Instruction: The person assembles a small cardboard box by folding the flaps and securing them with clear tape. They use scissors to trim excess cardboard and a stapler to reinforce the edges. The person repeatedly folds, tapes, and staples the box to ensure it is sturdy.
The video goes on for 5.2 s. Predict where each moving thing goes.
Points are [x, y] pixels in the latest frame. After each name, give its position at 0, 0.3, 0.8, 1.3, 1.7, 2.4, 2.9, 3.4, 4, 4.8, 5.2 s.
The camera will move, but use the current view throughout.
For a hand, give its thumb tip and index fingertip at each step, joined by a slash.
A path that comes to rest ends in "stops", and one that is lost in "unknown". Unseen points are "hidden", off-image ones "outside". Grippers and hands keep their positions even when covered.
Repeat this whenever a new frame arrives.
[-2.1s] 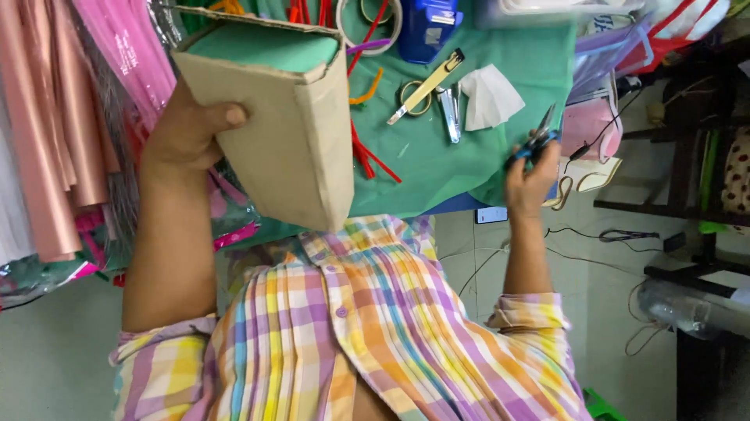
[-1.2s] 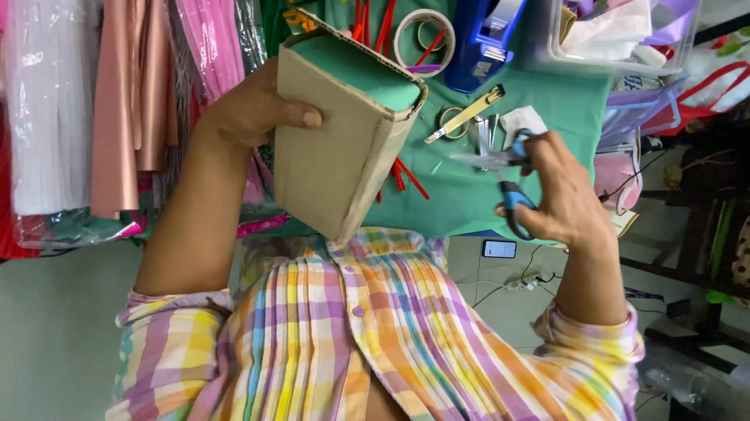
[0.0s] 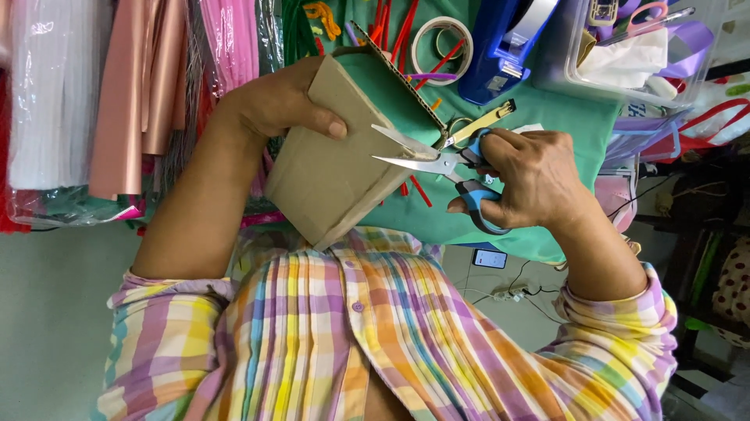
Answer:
small cardboard box with green foam inside: [349, 143] [351, 143] [351, 133] [351, 123] [358, 108] [392, 96] [393, 95] [392, 93] [393, 93] [389, 97] [387, 96]
blue-handled scissors: [455, 165] [457, 166] [459, 159] [463, 149] [482, 141] [499, 150] [501, 150] [501, 149] [484, 148] [471, 142] [470, 136]
left hand: [336, 135]/[372, 100] [338, 133]/[374, 97] [347, 135]/[380, 76] [355, 128]/[383, 52] [367, 123]/[376, 7] [399, 135]/outside [395, 132]/outside [392, 133]/outside [393, 138]/outside [391, 139]/[387, 2] [386, 137]/[381, 1]
right hand: [448, 202]/[500, 173] [451, 195]/[506, 181] [450, 187]/[508, 167] [453, 167]/[512, 167] [470, 180]/[525, 154] [490, 194]/[548, 155] [499, 183]/[556, 143] [499, 183]/[553, 151] [472, 191]/[539, 160] [456, 175]/[525, 153] [453, 170]/[520, 155]

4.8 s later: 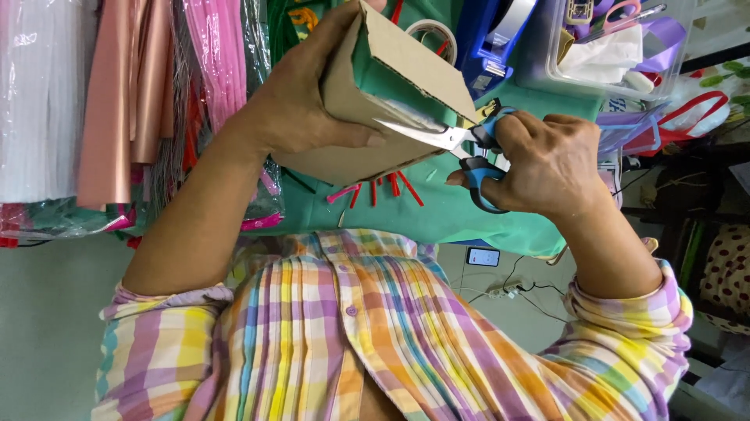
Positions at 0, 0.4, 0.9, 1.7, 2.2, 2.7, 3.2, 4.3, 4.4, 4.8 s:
small cardboard box with green foam inside: [377, 99] [374, 99] [381, 102] [358, 85] [359, 82] [360, 82] [354, 81] [383, 71] [387, 69] [418, 85]
blue-handled scissors: [459, 141] [457, 136] [453, 136] [546, 161] [542, 162] stops
left hand: [380, 141]/[371, 7] [375, 139]/[366, 6] [379, 140]/[372, 10] outside/[306, 8] outside/[299, 6] outside [278, 1]/outside [352, 74]/[295, 26] [353, 95]/[304, 27] [352, 107]/[340, 36]
right hand: [446, 175]/[512, 151] [443, 170]/[507, 153] [439, 168]/[511, 153] [535, 170]/[568, 177] [501, 157]/[540, 113] [408, 155]/[453, 50] [403, 151]/[430, 58] [449, 134]/[447, 101] [445, 131]/[453, 101] [487, 140]/[484, 109]

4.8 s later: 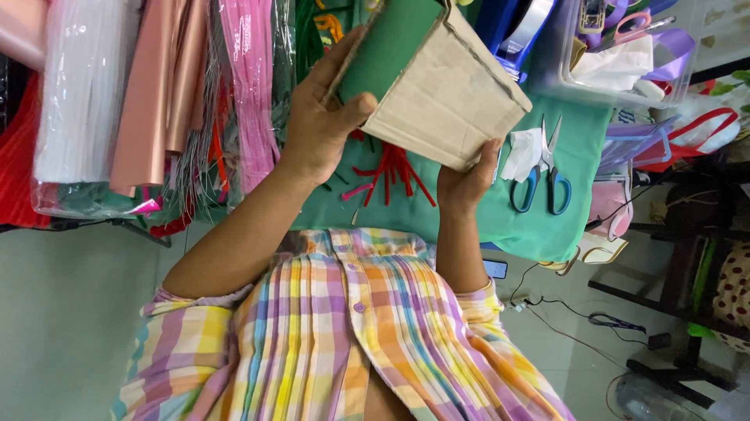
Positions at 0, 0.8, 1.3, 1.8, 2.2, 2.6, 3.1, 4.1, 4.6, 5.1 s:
small cardboard box with green foam inside: [431, 84] [437, 84] [429, 86] [429, 87] [394, 78] [400, 83] [394, 87] [388, 105] [386, 101] [377, 107]
left hand: [368, 100]/[359, 33] [377, 124]/[380, 60] [374, 121]/[369, 54] [385, 120]/[358, 31] [383, 118]/[393, 34] [390, 134]/[413, 59] [387, 144]/[415, 70] [364, 100]/[371, 15] [382, 111]/[395, 50] [375, 108]/[384, 43]
right hand: [498, 141]/[495, 112] [502, 141]/[505, 110] [491, 137]/[495, 109] [485, 131]/[498, 106] [520, 127]/[548, 82] [444, 131]/[483, 47] [426, 143]/[475, 57] [388, 128]/[397, 36] [396, 132]/[405, 40] [378, 112]/[391, 56]

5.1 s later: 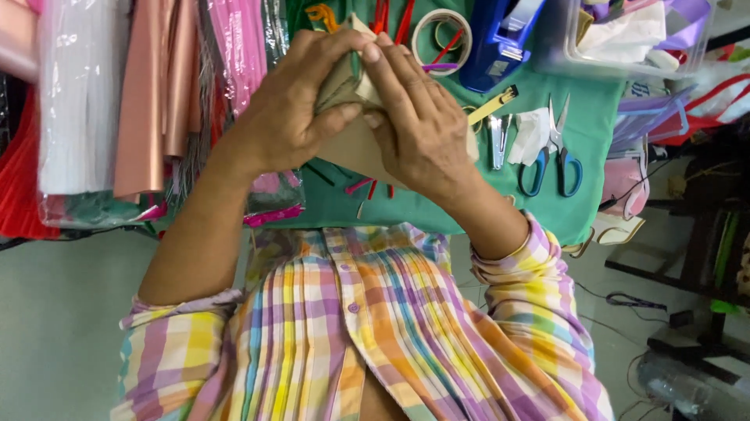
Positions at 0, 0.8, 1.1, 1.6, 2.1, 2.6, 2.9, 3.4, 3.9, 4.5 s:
small cardboard box with green foam inside: [366, 105] [389, 101] [394, 96] [385, 86] [357, 104] [350, 90] [346, 83] stops
left hand: [361, 108]/[365, 39] [385, 115]/[372, 27] [397, 134]/[389, 53] [380, 109]/[363, 35] [351, 57]/outside [345, 43]/outside [434, 78]/[432, 52] [465, 101]/[486, 89] [475, 94]/[491, 78] [502, 74]/[482, 84]
right hand: [365, 111]/[374, 52] [415, 138]/[440, 82] [412, 152]/[435, 108] [438, 127]/[479, 51] [555, 28]/[540, 28] [516, 28]/[508, 49] [521, 27]/[521, 39] [520, 46]/[514, 65] [500, 94]/[490, 105] [488, 93]/[487, 109]

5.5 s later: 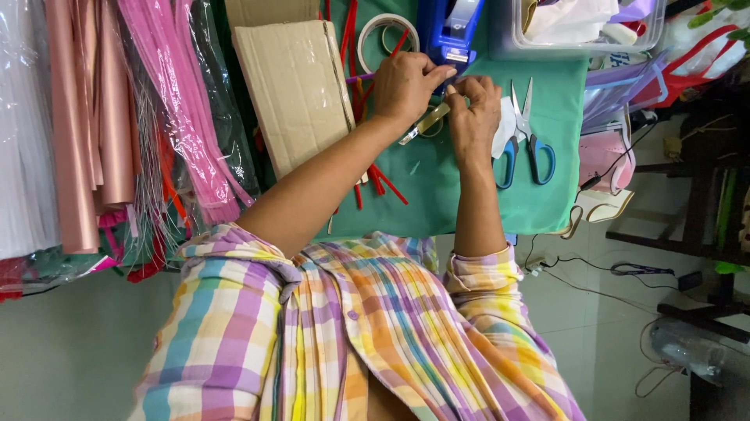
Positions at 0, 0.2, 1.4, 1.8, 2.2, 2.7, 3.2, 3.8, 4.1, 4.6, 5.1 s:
small cardboard box with green foam inside: [298, 96] [298, 96] [309, 94] [311, 57] [326, 37] [317, 37] [312, 38] [328, 44] [325, 47] [318, 46] [328, 40]
strip of clear tape: [452, 74] [451, 79] hidden hidden hidden hidden [458, 8] [335, 37] [341, 47] [352, 57] [356, 69]
left hand: [453, 69]/[436, 77] [453, 69]/[438, 75] [274, 83]/[196, 33] unknown
right hand: [451, 91]/[455, 98] [451, 95]/[449, 99] [340, 87]/[365, 24] [362, 29]/outside [376, 53]/outside [364, 72]/outside [439, 46]/[425, 18] [348, 48]/[370, 96] [352, 54]/[370, 102] [361, 53]/[398, 109] [362, 82]/[371, 105]

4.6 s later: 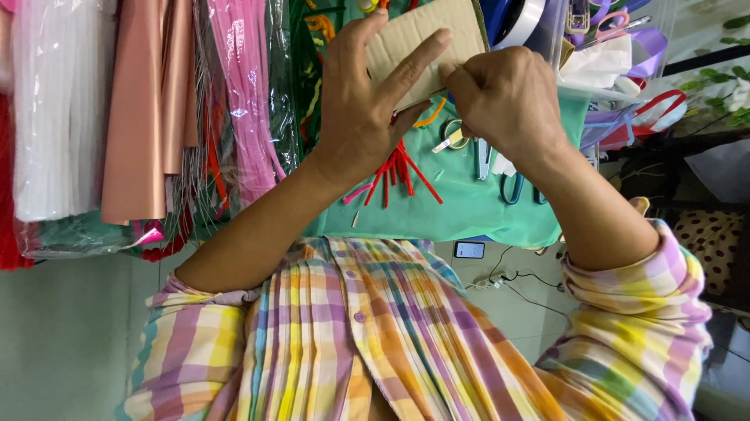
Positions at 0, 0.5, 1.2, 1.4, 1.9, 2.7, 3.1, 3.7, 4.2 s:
small cardboard box with green foam inside: [425, 53] [428, 48] [414, 39] [415, 37] [417, 35] [402, 42] stops
strip of clear tape: [443, 68] [443, 79] [428, 69] hidden hidden hidden hidden hidden hidden
left hand: [438, 93]/[439, 36] [434, 78]/[441, 38] [411, 82]/[431, 28] [413, 81]/[427, 24] [456, 69]/[424, 30] [448, 102]/outside [469, 138]/[482, 117] [463, 118]/[491, 98] [475, 100]/[490, 80]
right hand: [450, 66]/[476, 121] [446, 92]/[450, 113] [433, 83]/[454, 119] [441, 82]/[453, 110] [429, 85]/[467, 44] [503, 54]/[494, 75] [506, 51]/[502, 66] [498, 95]/[493, 110] [484, 93]/[487, 113]

